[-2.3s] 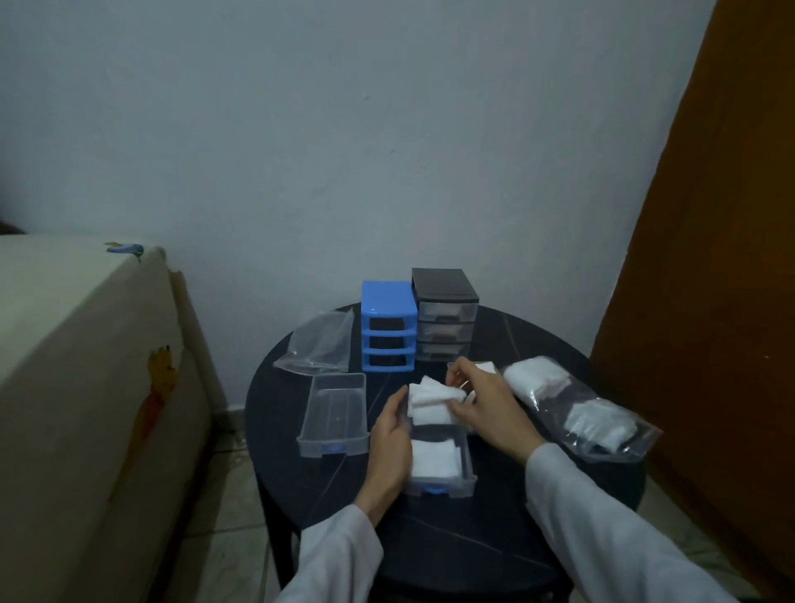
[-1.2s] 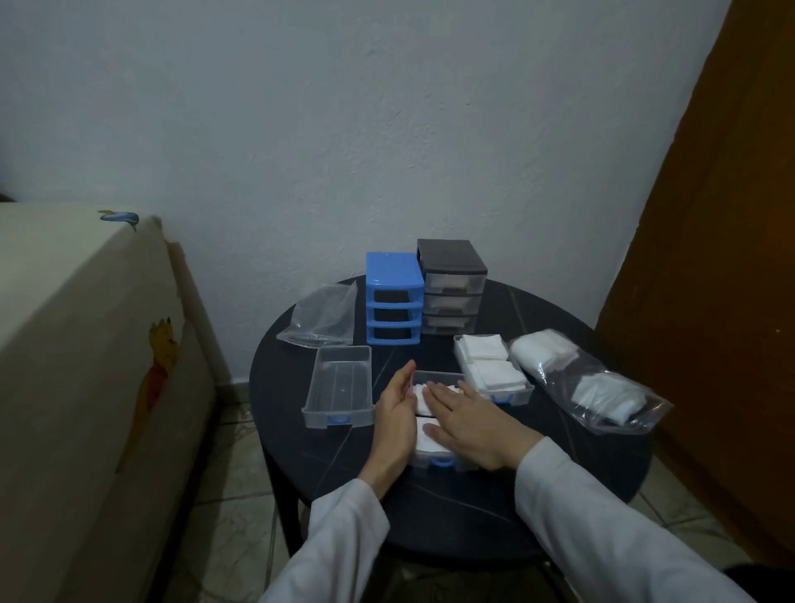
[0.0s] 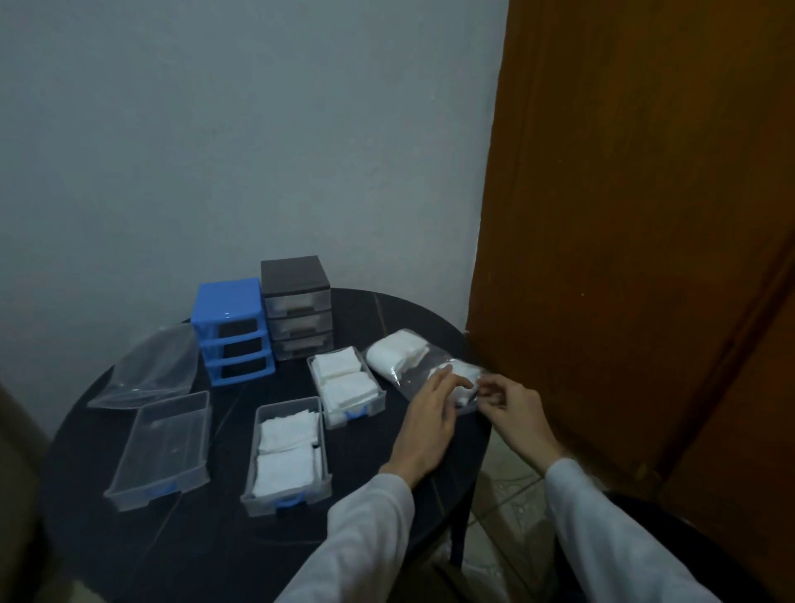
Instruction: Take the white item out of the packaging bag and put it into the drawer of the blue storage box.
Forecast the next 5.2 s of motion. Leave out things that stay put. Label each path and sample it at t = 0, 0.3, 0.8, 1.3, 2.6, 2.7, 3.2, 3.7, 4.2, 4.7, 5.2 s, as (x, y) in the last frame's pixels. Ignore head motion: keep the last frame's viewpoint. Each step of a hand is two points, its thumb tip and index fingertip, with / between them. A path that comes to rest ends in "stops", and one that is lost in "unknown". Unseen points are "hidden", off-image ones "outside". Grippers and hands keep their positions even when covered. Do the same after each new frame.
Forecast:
white gauze pads: hidden hidden hidden (457, 387) (486, 385) (487, 380) (389, 393) (303, 429) (295, 441) (289, 462) (286, 467)
left hand: (454, 396)/(472, 382) (445, 397)/(459, 366) (449, 398)/(446, 362) (455, 403)/(450, 363) (464, 410)/(459, 361) (465, 410)/(458, 363) (307, 404)/(323, 372) (258, 429)/(257, 389) (261, 430)/(259, 400) (256, 436)/(257, 400) (257, 436)/(258, 401)
right hand: (481, 398)/(476, 379) (460, 382)/(471, 377) (453, 387)/(458, 384) (451, 402)/(468, 380) (500, 372)/(493, 364) (502, 367)/(497, 356) (401, 377)/(395, 369) (310, 412)/(299, 409) (295, 416)/(287, 416) (277, 450)/(271, 436) (274, 447)/(280, 440)

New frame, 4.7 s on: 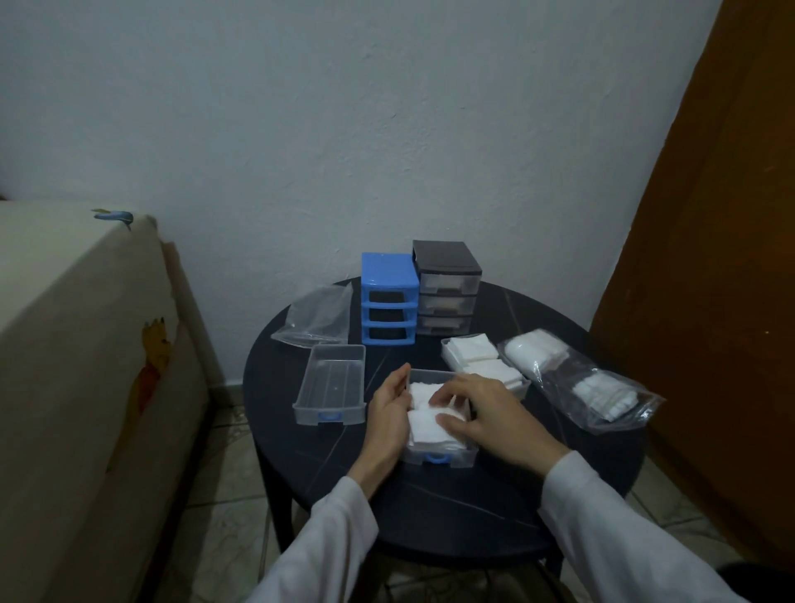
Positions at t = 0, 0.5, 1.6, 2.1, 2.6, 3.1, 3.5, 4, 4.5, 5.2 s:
clear plastic packaging bag: (578, 382) (578, 382) (578, 382) (578, 382) (578, 382) (576, 370) (575, 368) (576, 367) (583, 363) (594, 360)
left hand: (404, 395)/(406, 364) (405, 395)/(407, 365) (405, 394)/(408, 365) (411, 379)/(411, 347) (578, 392)/(605, 373) (627, 402)/(649, 379) (599, 390)/(617, 386) (600, 402)/(618, 368) (610, 404)/(614, 365) (603, 404)/(612, 367)
right hand: (434, 411)/(427, 397) (431, 407)/(434, 402) (434, 453)/(405, 414) (455, 410)/(434, 401) (625, 406)/(607, 403) (640, 413)/(623, 391) (633, 409)/(619, 386) (625, 400)/(619, 394) (618, 405)/(612, 385) (619, 402)/(610, 387)

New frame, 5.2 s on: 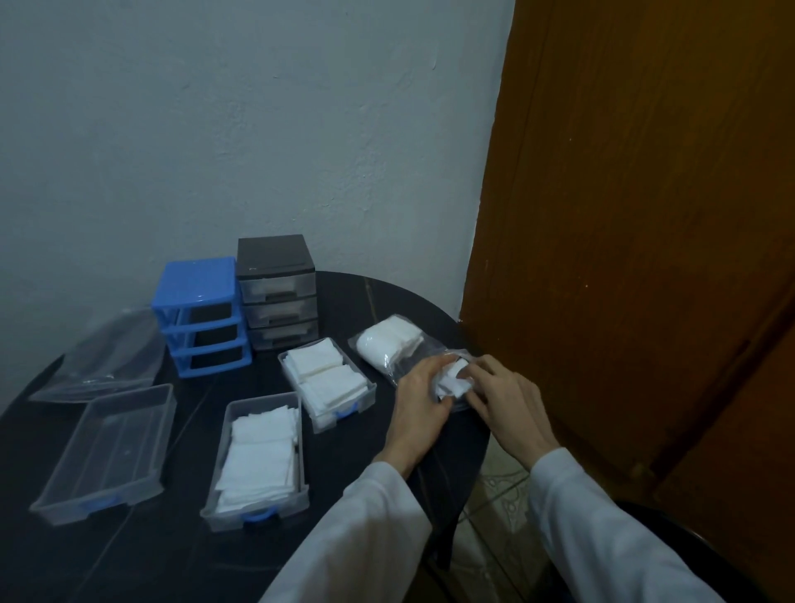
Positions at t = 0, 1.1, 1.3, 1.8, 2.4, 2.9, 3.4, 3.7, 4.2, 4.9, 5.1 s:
clear plastic packaging bag: (416, 358) (417, 380) stops
white gauze pads: (455, 379) (455, 365) (420, 362) (390, 369) (391, 381) (391, 383) (388, 380) (360, 374) (269, 407) (264, 421) (264, 421)
left hand: (451, 391)/(455, 351) (449, 362)/(450, 346) (410, 356)/(414, 356) (387, 375)/(386, 366) (377, 381)/(383, 356) (349, 359)/(344, 346) (365, 370)/(378, 359) (295, 359)/(317, 344) (229, 420)/(245, 386) stops
right hand: (465, 386)/(456, 371) (464, 366)/(463, 357) (431, 363)/(427, 342) (398, 374)/(404, 346) (396, 377)/(393, 368) (406, 391)/(406, 383) (392, 371)/(393, 362) (361, 369)/(361, 338) (279, 392)/(272, 391) (267, 405)/(271, 399) (230, 430)/(236, 393)

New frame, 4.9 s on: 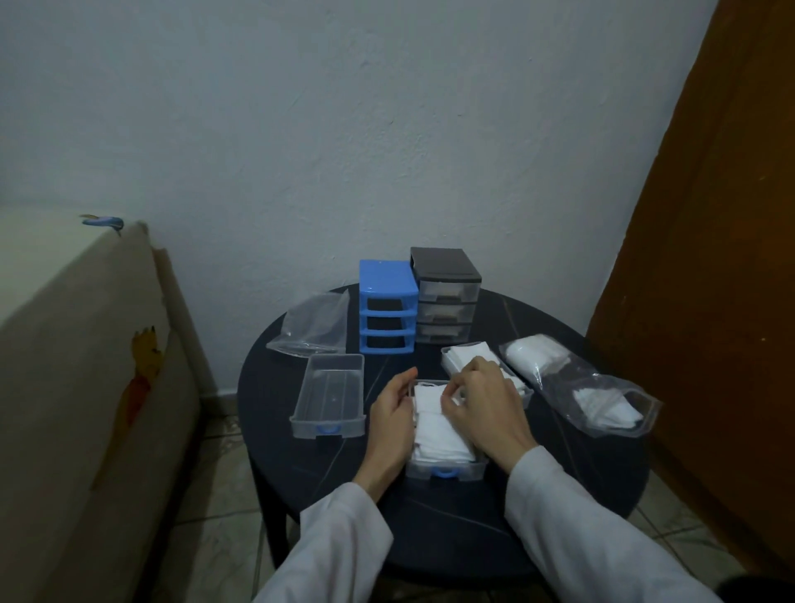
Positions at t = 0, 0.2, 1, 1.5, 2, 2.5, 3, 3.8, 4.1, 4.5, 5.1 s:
clear plastic packaging bag: (578, 387) (578, 387) (578, 387) (578, 387) (577, 380) (573, 379) (588, 381) (595, 393) stops
white gauze pads: hidden hidden hidden hidden (649, 405) (637, 402) (681, 408) (663, 366) (652, 349) (633, 359) (535, 387)
left hand: (407, 396)/(415, 366) (406, 397)/(416, 367) (411, 383)/(420, 350) (594, 401)/(621, 400) (599, 421)/(607, 389) (591, 425)/(599, 387) (607, 425)/(619, 379) (590, 367)/(593, 338) (569, 357)/(569, 324) (558, 350)/(560, 328) (452, 415)/(465, 402)
right hand: (445, 386)/(445, 383) (423, 398)/(422, 371) (447, 400)/(437, 371) (632, 417)/(615, 409) (622, 416)/(611, 394) (609, 405)/(599, 398) (644, 402)/(637, 404) (582, 378)/(576, 353) (571, 356)/(563, 342) (555, 350)/(548, 345) (513, 373)/(510, 377)

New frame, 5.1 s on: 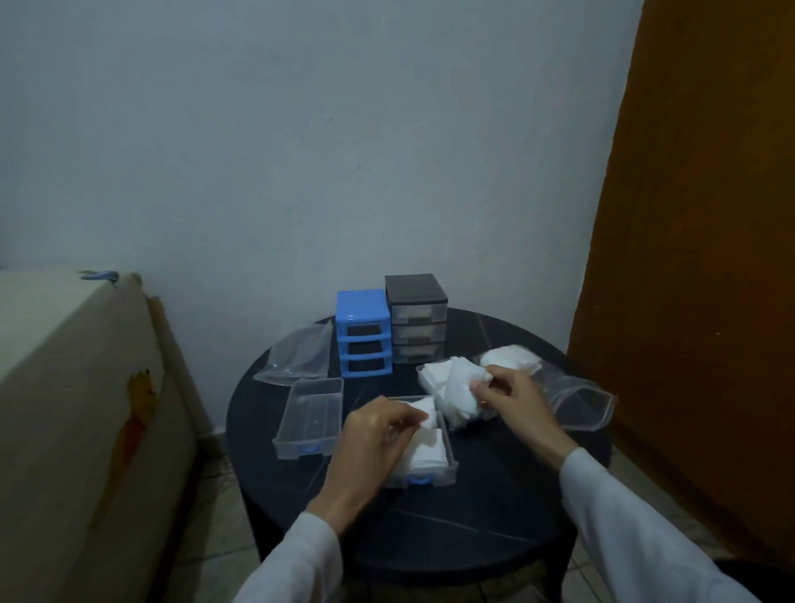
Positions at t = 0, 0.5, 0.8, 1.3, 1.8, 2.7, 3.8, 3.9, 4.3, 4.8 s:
clear drawer with blue handle: (422, 448) (422, 448) (422, 448) (422, 448) (422, 448) (422, 448) (405, 400) (406, 399) (399, 403) (399, 403)
clear plastic packaging bag: (556, 390) (556, 390) (556, 390) (556, 390) (556, 390) (556, 390) (525, 388) (529, 390) (548, 390) (571, 385)
white gauze pads: (465, 385) (449, 392) (451, 393) (419, 392) (409, 414) (394, 380) stops
white gauze pads: (421, 415) (430, 442) (434, 444) (409, 400) stops
thick bundle of white gauze: (511, 359) (511, 359) (511, 359) (511, 359) (511, 359) (511, 359) (502, 365) (504, 366) (525, 358) (554, 330)
left hand: (416, 424)/(427, 411) (426, 429)/(437, 413) (442, 450)/(434, 406) (384, 411)/(384, 385) (384, 412)/(377, 388) (380, 419)/(377, 392) (372, 395)/(373, 374) (374, 386)/(368, 362) (471, 353)/(480, 330) (555, 326)/(534, 303)
right hand: (471, 381)/(470, 386) (454, 391)/(452, 396) (455, 389)/(457, 374) (416, 376)/(412, 367) (399, 397)/(391, 395) (386, 435)/(390, 399) (504, 378)/(517, 345) (501, 382)/(520, 349) (523, 371)/(542, 343) (543, 353)/(569, 317)

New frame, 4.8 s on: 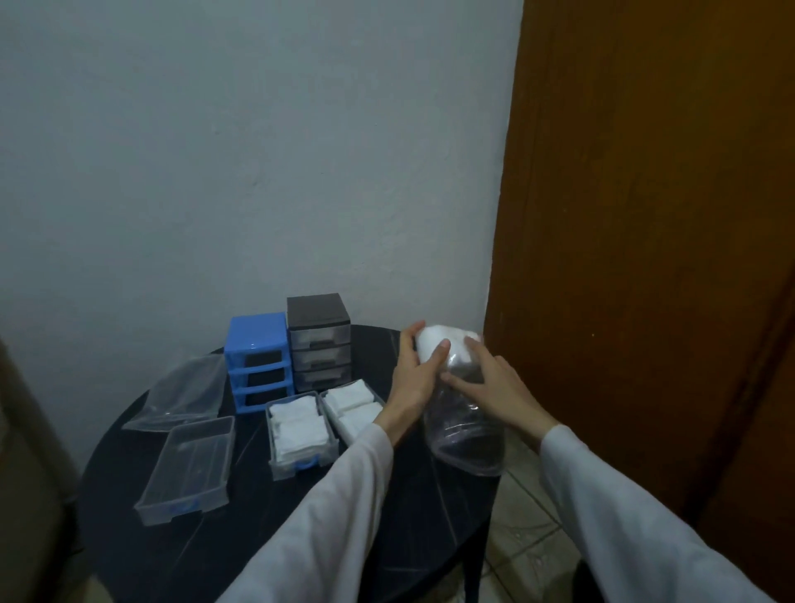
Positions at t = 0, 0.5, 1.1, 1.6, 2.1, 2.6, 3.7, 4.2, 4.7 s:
clear plastic packaging bag: (460, 400) (454, 413) (451, 423) (468, 405) (459, 416) (470, 423) (452, 405) (444, 406) (444, 408)
thick bundle of white gauze: (447, 346) (451, 358) (455, 382) (469, 383) (464, 413) (476, 436) (483, 425) (474, 416) (474, 416)
left hand: (447, 343)/(428, 320) (434, 356)/(445, 332) (440, 339)/(442, 338) (454, 362)/(457, 348) (445, 361)/(459, 357) (466, 401)/(471, 392) (469, 416)/(473, 404) (477, 441)/(476, 408) (481, 448)/(475, 404)
right hand: (437, 369)/(462, 332) (467, 341)/(454, 332) (470, 340)/(460, 335) (481, 347)/(477, 339) (482, 367)/(481, 340) (487, 404)/(485, 391) (483, 440)/(486, 438) (471, 435)/(481, 426) (478, 433)/(484, 426)

